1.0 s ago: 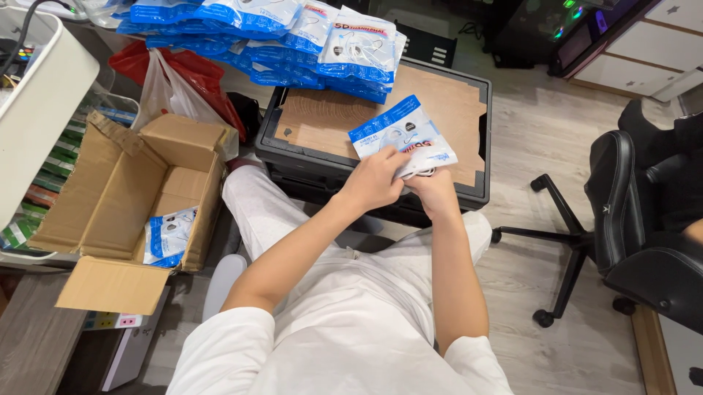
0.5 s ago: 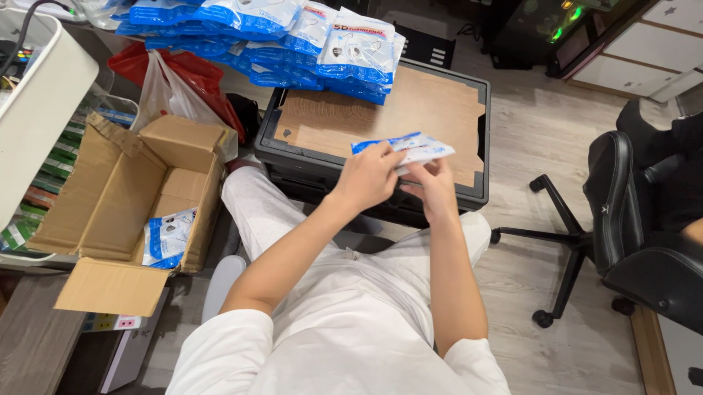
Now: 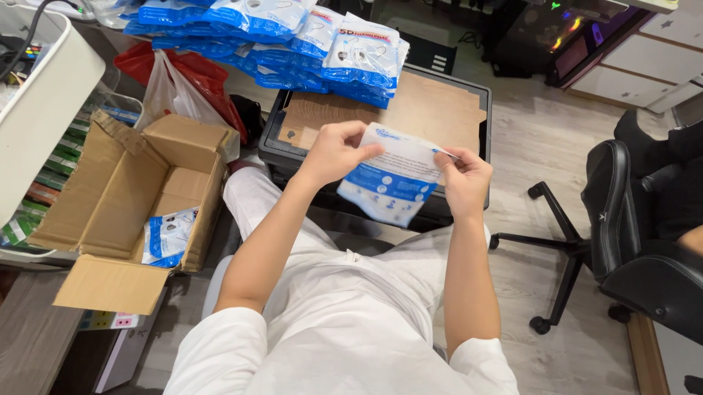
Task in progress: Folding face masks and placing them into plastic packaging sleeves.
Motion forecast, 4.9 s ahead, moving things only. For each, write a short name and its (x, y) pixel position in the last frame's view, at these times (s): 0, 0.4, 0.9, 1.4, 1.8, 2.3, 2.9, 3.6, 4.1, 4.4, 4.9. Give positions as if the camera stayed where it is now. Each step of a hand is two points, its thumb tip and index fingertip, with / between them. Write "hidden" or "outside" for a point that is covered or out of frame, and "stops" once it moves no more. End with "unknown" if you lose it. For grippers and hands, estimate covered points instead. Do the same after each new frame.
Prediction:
blue and white face mask packet: (392, 176) (382, 180) (377, 204) (377, 214) (370, 210) (362, 209) (369, 212) (348, 163) (339, 141) stops
left hand: (383, 151)/(377, 141) (374, 147)/(373, 151) (382, 174)/(375, 184) (387, 187)/(377, 197) (361, 187)/(356, 196) (341, 188)/(337, 194) (349, 215)/(345, 215) (315, 163)/(319, 158) (315, 143)/(325, 135) (332, 167)/(331, 143) (344, 178)/(331, 147)
right hand: (435, 153)/(437, 150) (421, 166)/(424, 166) (397, 188)/(398, 187) (388, 197)/(391, 200) (383, 208)/(388, 208) (393, 209)/(393, 214) (402, 208)/(404, 202) (389, 206)/(398, 189) (442, 179)/(445, 172) (440, 182)/(441, 178) (446, 184)/(442, 184)

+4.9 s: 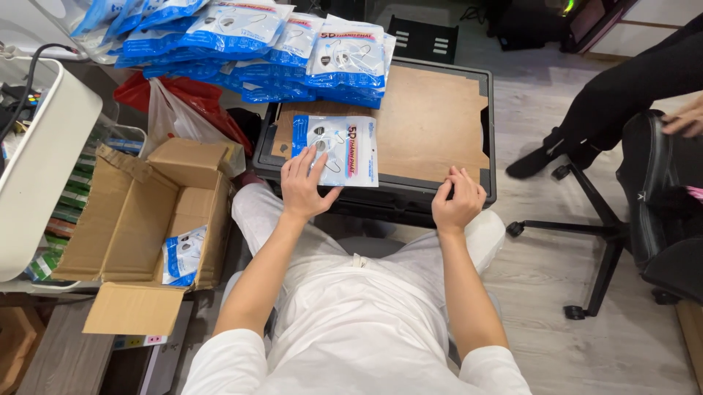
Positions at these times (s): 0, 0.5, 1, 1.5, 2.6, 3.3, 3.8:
blue and white face mask packet: (335, 150) (335, 150) (335, 150) (342, 146) (449, 72) (358, 49) (354, 48)
left hand: (343, 185)/(326, 154) (342, 184)/(326, 155) (338, 180)/(325, 156) (345, 171)/(330, 153) (335, 151)/(323, 144) stops
right hand: (450, 179)/(446, 180) (450, 179)/(445, 181) (448, 181)/(445, 182) (416, 180)/(420, 177) (458, 77)/(473, 69) (370, 44)/(381, 39) (374, 40)/(389, 40)

